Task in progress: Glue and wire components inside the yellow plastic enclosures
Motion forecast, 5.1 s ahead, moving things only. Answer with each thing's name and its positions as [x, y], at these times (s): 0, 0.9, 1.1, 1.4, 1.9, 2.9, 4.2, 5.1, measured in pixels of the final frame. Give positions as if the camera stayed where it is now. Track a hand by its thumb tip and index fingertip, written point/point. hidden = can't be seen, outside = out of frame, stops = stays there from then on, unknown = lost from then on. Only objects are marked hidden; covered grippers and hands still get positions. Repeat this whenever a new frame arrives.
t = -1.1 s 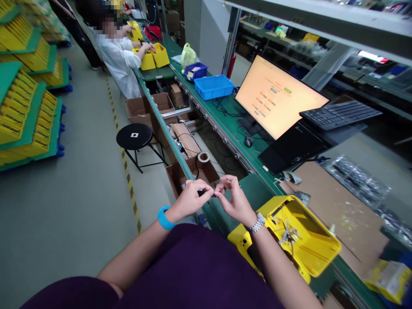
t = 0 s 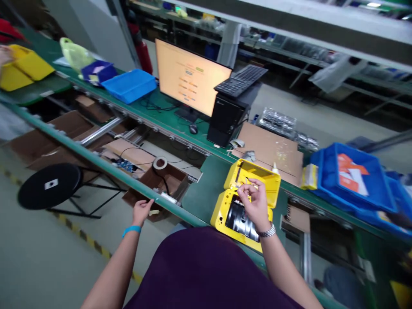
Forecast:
small piece of black tape: [241, 190] [270, 200] [269, 198] [263, 194] hidden hidden hidden hidden
left hand: [154, 200]/[146, 202] [250, 195]/[251, 195] [252, 194]/[251, 196] [255, 193]/[256, 195] [256, 194]/[256, 194] unknown
right hand: [240, 190]/[249, 182] [275, 198]/[281, 199] [274, 197]/[281, 198] [266, 196]/[281, 191] [275, 196]/[291, 186] [272, 194]/[291, 190] [258, 192]/[268, 193] [291, 203]/[309, 202]

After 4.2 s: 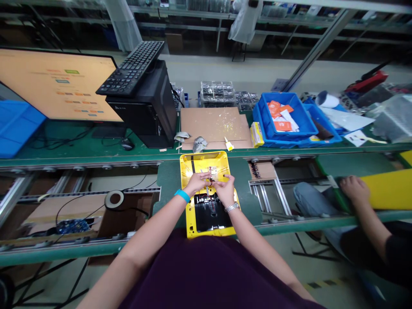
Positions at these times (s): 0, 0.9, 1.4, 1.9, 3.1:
left hand: [212, 185]/[212, 173] [214, 186]/[214, 178] [214, 188]/[214, 182] [212, 186]/[212, 179] [194, 194]/[191, 189]
right hand: [213, 182]/[224, 176] [240, 179]/[254, 168] [246, 179]/[261, 171] [248, 181]/[261, 173] [195, 179]/[196, 180]

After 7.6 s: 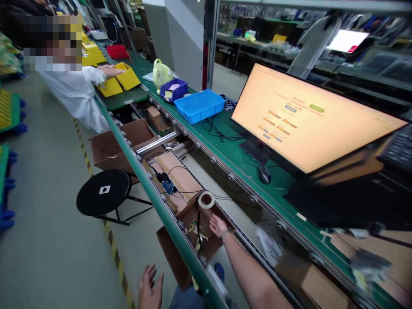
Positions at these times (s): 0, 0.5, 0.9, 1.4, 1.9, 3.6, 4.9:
roll of black tape: [206, 201] [209, 202] [238, 247] [309, 303] outside outside outside
right hand: [212, 214]/[212, 215] [207, 205]/[209, 206] [242, 255]/[245, 244] outside outside outside/[287, 297] unknown

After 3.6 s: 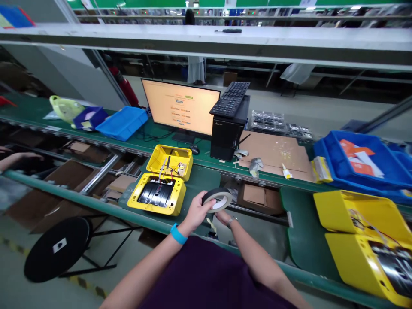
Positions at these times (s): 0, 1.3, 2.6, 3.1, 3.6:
roll of black tape: [218, 200] [216, 210] hidden hidden [228, 218]
left hand: [216, 199]/[213, 201] [219, 210]/[214, 208] [181, 193]/[184, 193] [157, 174]/[159, 171] [215, 245]/[216, 207]
right hand: [210, 203]/[207, 199] [219, 200]/[225, 193] unknown

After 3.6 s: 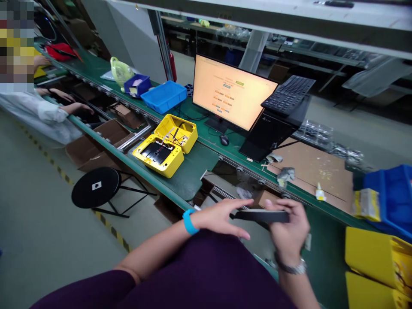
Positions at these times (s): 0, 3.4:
roll of black tape: [267, 216] [379, 256]
left hand: [244, 235]/[252, 202] [233, 224]/[239, 196]
right hand: [269, 203]/[280, 203] [337, 226]/[357, 231]

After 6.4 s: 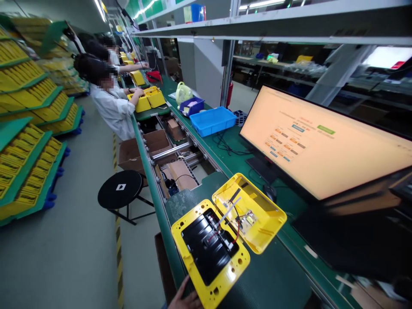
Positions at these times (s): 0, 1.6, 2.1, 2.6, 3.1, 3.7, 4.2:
open yellow plastic enclosure: [227, 233] [172, 142] [172, 142] [172, 142] [172, 142] [191, 188] outside
green conveyor pallet: [261, 279] [188, 170] [188, 167] [187, 168] [187, 170] [210, 239] outside
left hand: outside/[216, 305] [169, 187]/[161, 176] [169, 187]/[160, 175] [169, 187]/[160, 175] [170, 189]/[161, 178] [196, 273]/[187, 246] outside

